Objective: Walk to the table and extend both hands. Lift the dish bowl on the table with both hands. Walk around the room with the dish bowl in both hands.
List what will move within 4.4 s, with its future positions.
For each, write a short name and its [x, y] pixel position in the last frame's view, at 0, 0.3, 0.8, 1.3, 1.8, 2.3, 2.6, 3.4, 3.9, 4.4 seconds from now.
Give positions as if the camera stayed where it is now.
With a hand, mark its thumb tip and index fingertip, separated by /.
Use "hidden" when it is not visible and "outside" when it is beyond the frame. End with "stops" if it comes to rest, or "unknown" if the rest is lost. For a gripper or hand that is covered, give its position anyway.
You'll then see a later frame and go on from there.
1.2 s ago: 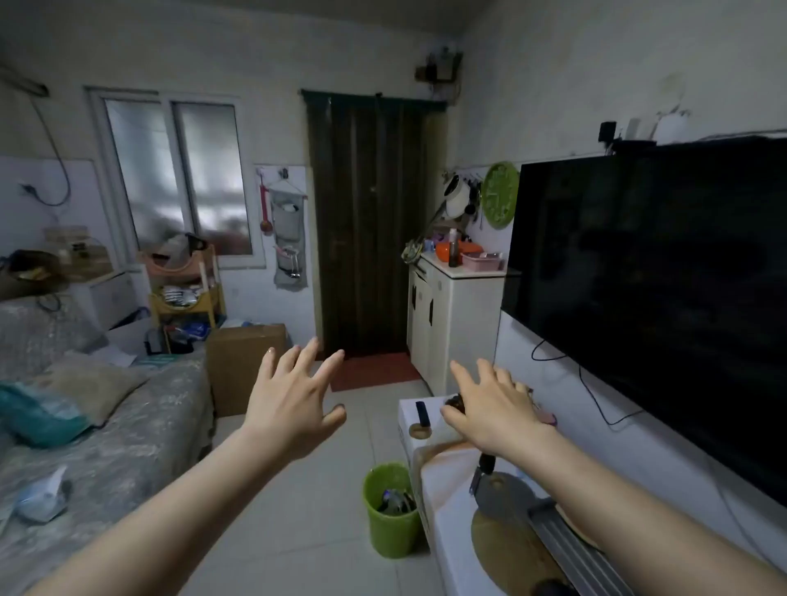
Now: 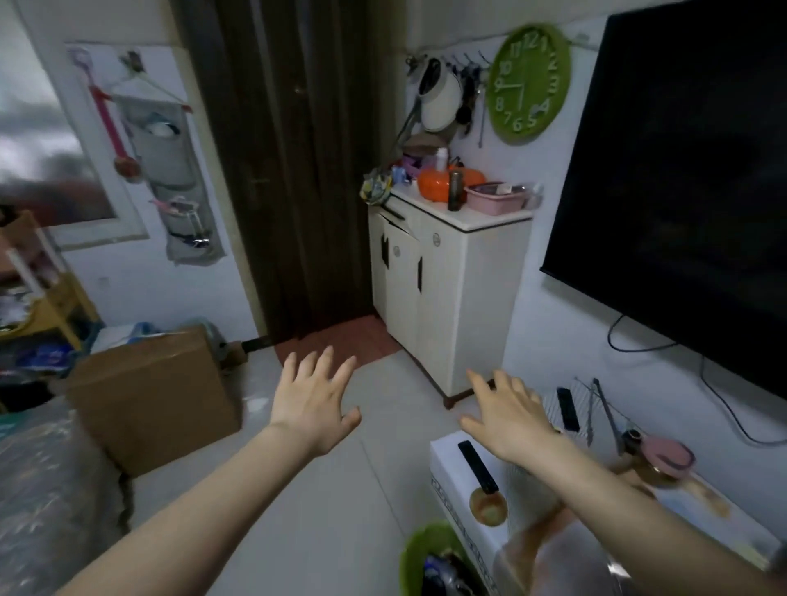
blue-rimmed bowl of dark stir-fried food: hidden hidden [539, 430] [539, 430] [539, 430] [539, 430] [539, 430] [541, 433] [550, 380] [554, 292]
left hand: [365, 401]/[354, 347] [386, 356]/[384, 319] [390, 298]/[395, 274] [459, 293]/[481, 279] [491, 326]/[518, 324] [525, 387]/[556, 391] [529, 412]/[568, 420] [527, 425]/[565, 440] [536, 379]/[574, 397] [547, 298]/[588, 309]
right hand: [457, 409]/[469, 365] [439, 368]/[454, 342] [430, 309]/[450, 294] [481, 318]/[510, 318] [490, 381]/[516, 397] [511, 441]/[540, 464] [507, 454]/[542, 484] [504, 445]/[543, 480] [514, 393]/[557, 426] [519, 326]/[564, 331]

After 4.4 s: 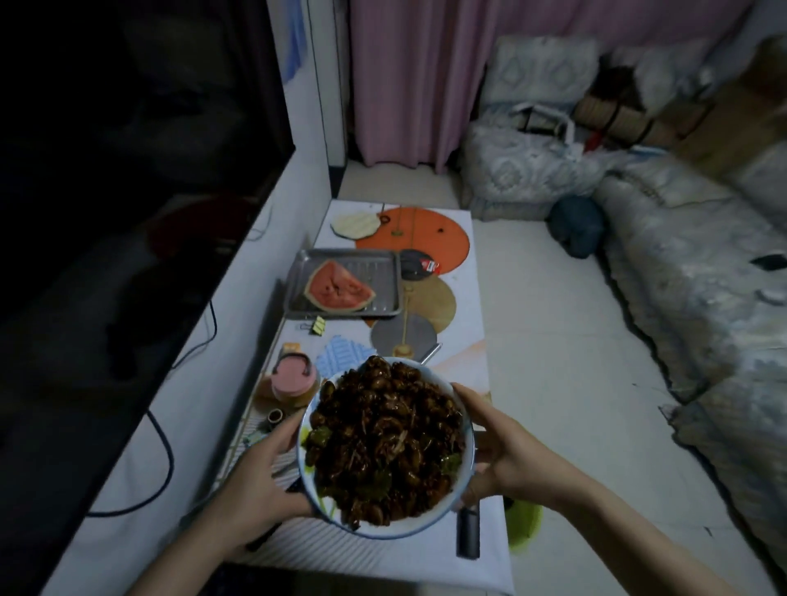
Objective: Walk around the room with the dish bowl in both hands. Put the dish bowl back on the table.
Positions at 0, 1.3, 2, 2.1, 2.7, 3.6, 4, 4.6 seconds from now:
blue-rimmed bowl of dark stir-fried food: [386, 446] outside outside [767, 126] [660, 63] [500, 19] [453, 20] [397, 44]
left hand: [345, 504]/[330, 399] outside [750, 200]/[706, 145] [720, 189]/[687, 134] [639, 102]/[615, 70] [493, 50]/[471, 36] [456, 49]/[434, 33] [406, 88]/[386, 74]
right hand: [449, 499]/[435, 383] outside outside/[760, 130] [769, 180]/[737, 120] [667, 100]/[640, 65] [511, 45]/[491, 22] [454, 45]/[431, 27] [399, 57]/[374, 45]

